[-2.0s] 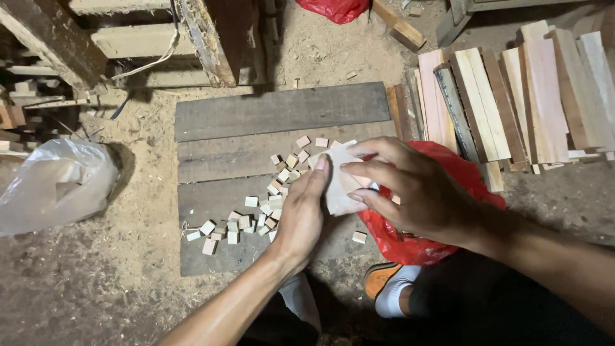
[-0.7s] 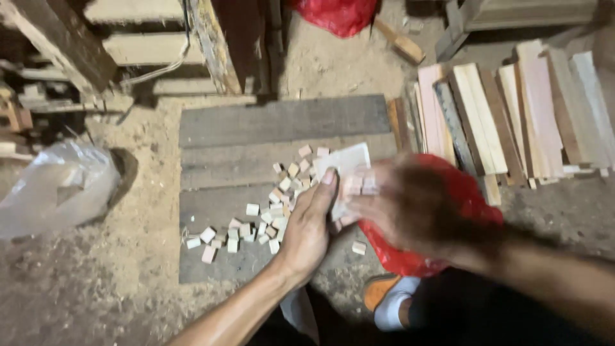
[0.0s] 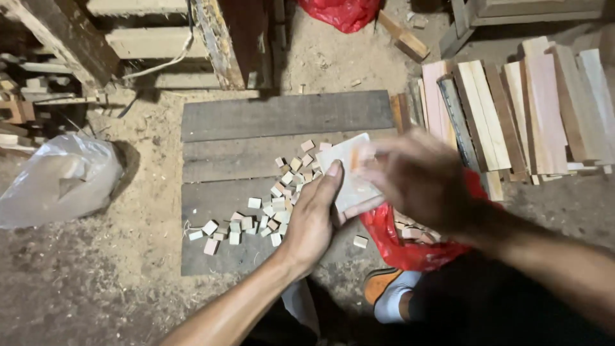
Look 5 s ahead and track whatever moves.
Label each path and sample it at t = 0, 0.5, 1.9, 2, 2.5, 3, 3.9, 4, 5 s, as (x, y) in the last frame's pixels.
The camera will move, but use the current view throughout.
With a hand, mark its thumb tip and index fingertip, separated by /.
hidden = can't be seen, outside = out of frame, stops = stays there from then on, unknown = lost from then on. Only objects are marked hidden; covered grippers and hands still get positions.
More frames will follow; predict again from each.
folded pale sandpaper: (350, 172) (353, 157) (367, 159) (365, 157) (369, 160) (366, 168) (364, 162) (365, 169) (368, 176)
small pinkish wooden blocks bunched together: (362, 158) (351, 188) (381, 151) (372, 167) (373, 165) (383, 134) (367, 184) (387, 139) (377, 179)
left hand: (334, 166)/(371, 168) (334, 167)/(365, 185) (347, 177)/(363, 127) (354, 183)/(368, 131) (354, 186)/(368, 133) (344, 177)/(368, 133) (343, 183)/(366, 139) (339, 180)/(360, 137) (343, 184)/(373, 149)
right hand: (364, 168)/(382, 164) (356, 210)/(352, 204) (383, 172)/(384, 153) (365, 185)/(371, 181) (371, 187)/(367, 184) (384, 151)/(391, 155) (372, 194)/(374, 185) (379, 161)/(387, 148) (383, 192)/(380, 186)

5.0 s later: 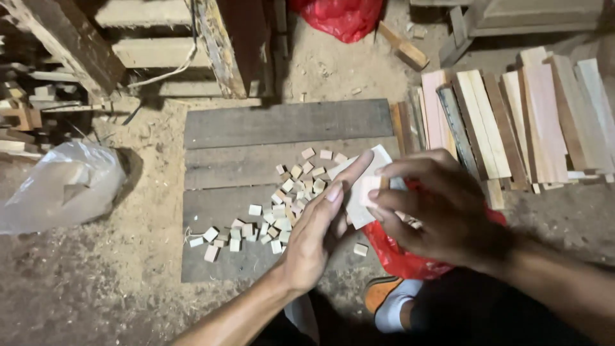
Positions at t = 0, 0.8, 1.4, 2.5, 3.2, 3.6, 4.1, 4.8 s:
folded pale sandpaper: (363, 186) (353, 183) (353, 173) (345, 177) (338, 197) (338, 196) (343, 201) (338, 200)
small pinkish wooden blocks bunched together: (373, 189) (357, 194) (367, 153) (351, 175) (352, 168) (368, 150) (343, 194) (349, 195)
left hand: (338, 194)/(368, 160) (330, 189)/(357, 155) (335, 176)/(347, 138) (318, 185)/(336, 168) (314, 196)/(333, 187) (308, 201)/(329, 185) (317, 205)/(336, 190) (315, 205)/(338, 203)
right hand: (378, 202)/(376, 197) (359, 204)/(365, 197) (370, 170)/(356, 161) (355, 186)/(346, 188) (357, 180)/(349, 180) (371, 157)/(364, 145) (350, 206)/(332, 199) (352, 218)/(342, 207)

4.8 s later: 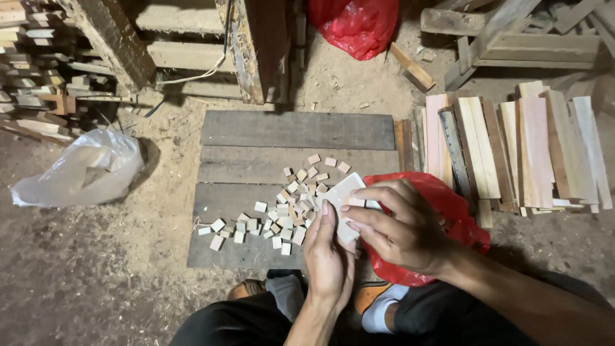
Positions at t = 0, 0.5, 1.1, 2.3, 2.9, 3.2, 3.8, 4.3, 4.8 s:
folded pale sandpaper: (345, 206) (349, 212) (354, 210) (296, 197) (310, 196) (363, 200) (387, 218) (372, 206) (369, 216)
small pinkish wooden blocks bunched together: (356, 202) (359, 187) (374, 191) (344, 183) hidden hidden hidden hidden hidden
small cream wooden block: hidden hidden hidden hidden hidden hidden hidden (415, 205) (382, 208)
left hand: (324, 208)/(344, 208) (325, 213)/(345, 209) (328, 213)/(351, 205) (278, 193)/(278, 184) (285, 200)/(304, 188) (345, 191)/(341, 185) (374, 206)/(368, 204) (358, 196)/(353, 193) (348, 220)/(364, 210)
right hand: (355, 223)/(348, 211) (357, 203)/(352, 190) (380, 209)/(387, 182) (347, 191)/(345, 180) (371, 189)/(367, 178) (425, 208)/(423, 201) (401, 231)/(402, 215) (415, 216)/(414, 202) (383, 231)/(385, 207)

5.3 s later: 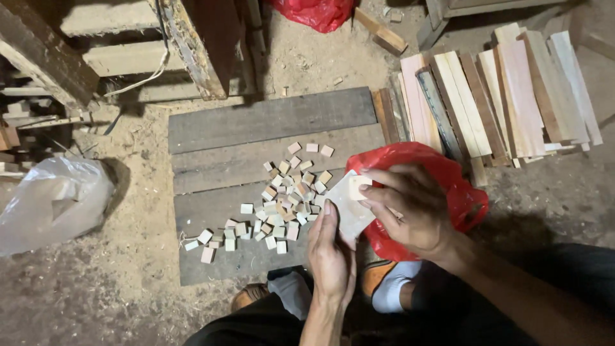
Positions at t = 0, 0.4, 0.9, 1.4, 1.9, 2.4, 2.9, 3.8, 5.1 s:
folded pale sandpaper: (350, 207) (349, 199) (349, 203) (335, 197) (340, 202) (339, 208) (345, 213) stops
small cream wooden block: (359, 187) (348, 212) (357, 190) (344, 218) (353, 217) (342, 225) (351, 196) (339, 229) (347, 200)
left hand: (328, 208)/(349, 195) (329, 206)/(350, 197) (331, 210)/(347, 197) (324, 212)/(323, 169) (352, 221)/(323, 174) (312, 207)/(332, 175) (312, 205)/(339, 172) (305, 207)/(342, 175) (307, 210)/(340, 174)
right hand: (370, 200)/(366, 191) (355, 230)/(344, 223) (364, 206)/(355, 196) (347, 237)/(344, 215) (357, 236)/(351, 212) (347, 242)/(342, 225) (357, 209)/(347, 198) (345, 244)/(338, 231) (357, 222)/(349, 214)

